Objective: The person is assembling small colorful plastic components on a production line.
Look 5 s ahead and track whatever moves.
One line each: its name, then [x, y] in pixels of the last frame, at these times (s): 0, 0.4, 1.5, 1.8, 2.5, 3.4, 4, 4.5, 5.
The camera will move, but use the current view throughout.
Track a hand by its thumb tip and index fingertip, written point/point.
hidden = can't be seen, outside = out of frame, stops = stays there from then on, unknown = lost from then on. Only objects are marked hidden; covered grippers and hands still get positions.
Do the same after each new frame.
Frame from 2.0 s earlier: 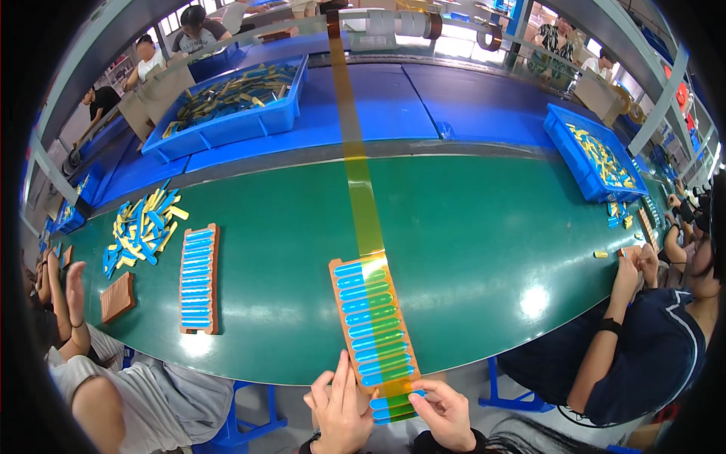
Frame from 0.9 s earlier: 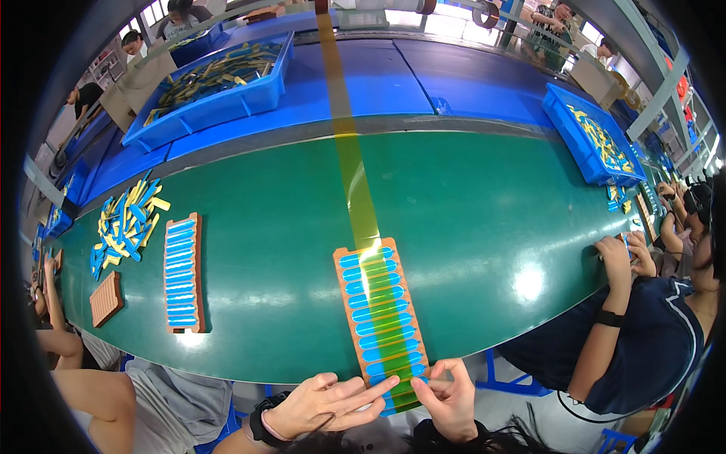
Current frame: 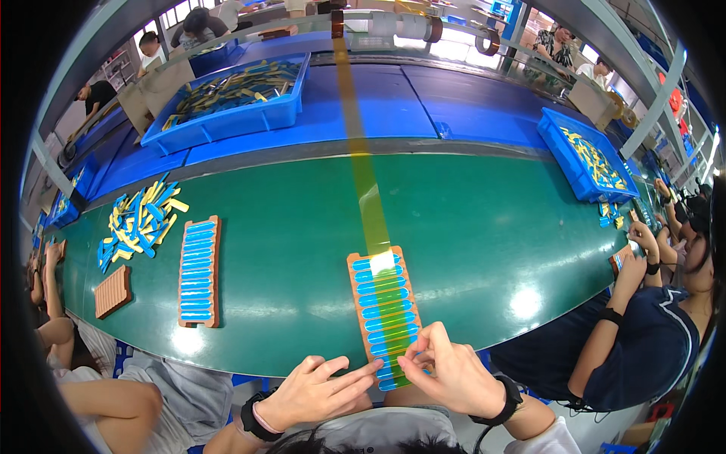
orange grooved tray: [385, 316] [385, 316] [385, 316] [385, 316] [385, 316] [385, 316] [405, 315] [502, 186] [509, 173]
orange grooved tray: [200, 272] [200, 272] [200, 272] [200, 272] [200, 272] [200, 272] [200, 272] [204, 272] [217, 277]
amber tape strip with blue pieces: [388, 312] [387, 311] [393, 312] [393, 314] [389, 301] [391, 301] [355, 310] [355, 310] [347, 314]
left hand: [360, 393]/[368, 380] [354, 375]/[363, 370] [379, 360]/[375, 292] [379, 362]/[363, 292] [378, 196]/[378, 203] [377, 202]/[353, 199] [298, 293]/[264, 238] [234, 327]/[169, 306] [246, 327]/[182, 302]
right hand: [403, 365]/[423, 346] [399, 365]/[420, 352] [407, 377]/[426, 359] [405, 377]/[424, 360] [396, 367]/[411, 350] [416, 233]/[427, 222] [380, 304]/[386, 246] [492, 196]/[469, 184] [337, 266]/[357, 259]

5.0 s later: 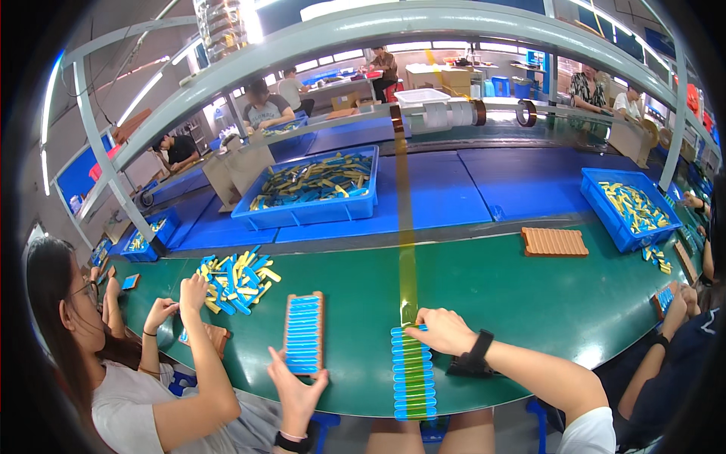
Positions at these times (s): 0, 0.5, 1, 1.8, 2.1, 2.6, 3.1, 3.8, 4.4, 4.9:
orange grooved tray: [304, 335] [407, 342] [415, 350] [447, 369] stops
amber tape strip with blue pieces: [413, 369] [457, 356] [444, 350] [448, 374] [450, 371] [447, 369] [447, 368] stops
left hand: [324, 376]/[270, 350] [432, 386]/[379, 356] [408, 403]/[393, 372] [432, 435]/[421, 400] [426, 434]/[434, 433] [427, 433]/[433, 429] [408, 426]/[420, 418] [433, 279]/[411, 268] [440, 278]/[445, 282] [434, 288]/[416, 289]
right hand: [408, 332]/[424, 327] [476, 306]/[470, 312] [450, 436]/[449, 433] [469, 427]/[485, 419] [466, 426]/[483, 418] [475, 402]/[490, 394] [450, 407]/[469, 392] [451, 404]/[467, 392] [431, 325]/[445, 313] [464, 324]/[476, 299]

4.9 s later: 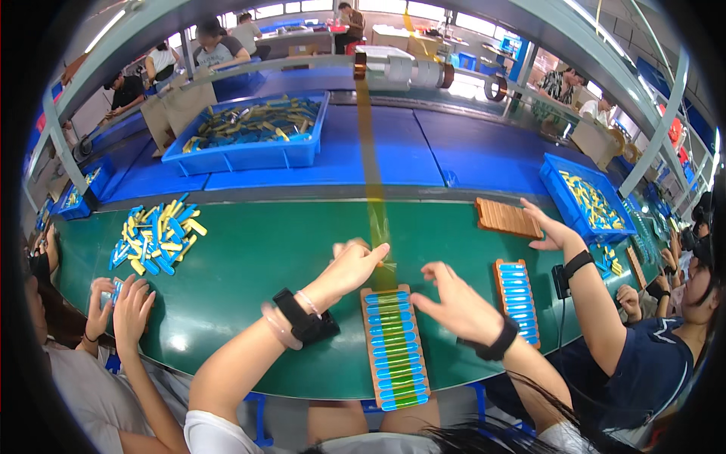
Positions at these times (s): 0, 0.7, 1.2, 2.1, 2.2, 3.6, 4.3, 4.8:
orange grooved tray: [395, 346] [379, 338] [267, 243] [253, 218] stops
orange grooved tray: [516, 302] [516, 302] [516, 302] [441, 331] [425, 328] [374, 321] [397, 350] [400, 348]
amber tape strip with blue pieces: [394, 337] [419, 335] [401, 338] [359, 342] [348, 338] [398, 331] [397, 351] [396, 350]
left hand: [383, 254]/[362, 252] [379, 354]/[412, 337] [253, 264]/[273, 223] [351, 283]/[365, 281] [336, 280]/[352, 279] [368, 383]/[346, 359] [384, 417]/[373, 388] [381, 421]/[384, 421]
right hand: [417, 298]/[430, 271] [446, 346]/[454, 304] [522, 367]/[553, 334] [436, 382]/[485, 335] [419, 382]/[468, 333] [409, 426]/[411, 422] [419, 411]/[432, 399] [418, 406]/[439, 397]

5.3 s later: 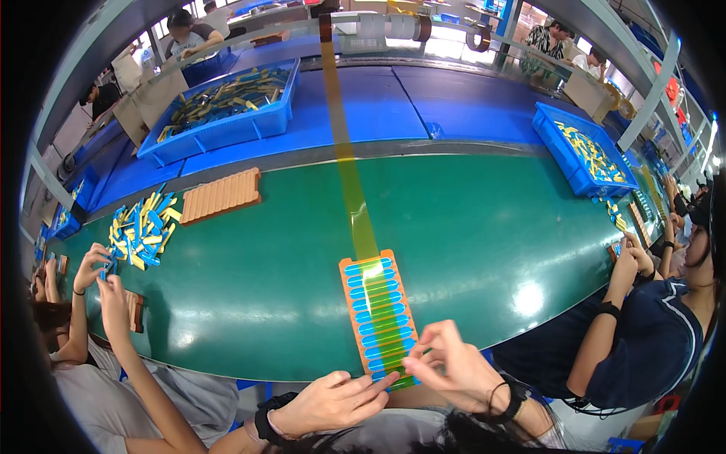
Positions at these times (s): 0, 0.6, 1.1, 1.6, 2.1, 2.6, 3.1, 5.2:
orange grooved tray: [380, 319] [380, 319] [380, 319] [380, 319] [411, 325] [481, 218] [526, 171] [526, 171]
amber tape strip with blue pieces: [381, 317] [380, 307] [382, 308] [392, 308] [363, 303] [319, 288] [347, 301] [347, 341]
left hand: [372, 399]/[376, 398] [358, 201]/[350, 202] [362, 211]/[371, 216] [366, 210]/[355, 206] [324, 225]/[345, 216] [312, 256]/[325, 241] [323, 259]/[335, 247] unknown
right hand: [409, 363]/[428, 341] [388, 367]/[407, 346] [369, 305]/[386, 282] [397, 237]/[413, 223] [383, 289]/[394, 252] [419, 230]/[408, 220] [468, 224]/[471, 195] outside

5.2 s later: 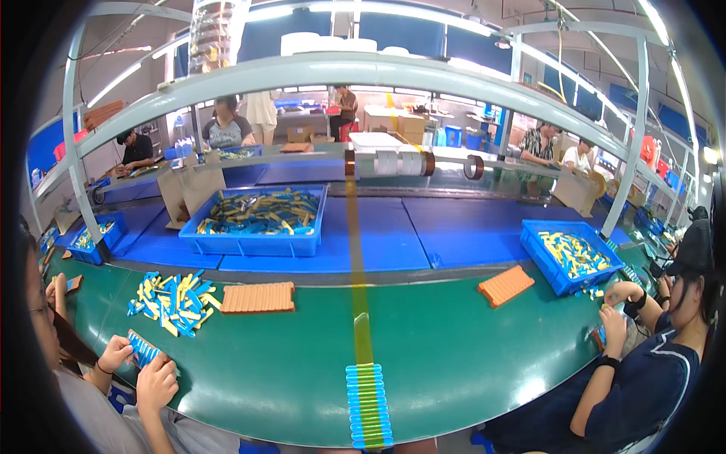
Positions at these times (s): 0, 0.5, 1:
right hand: outside outside [382, 368]/[388, 353]

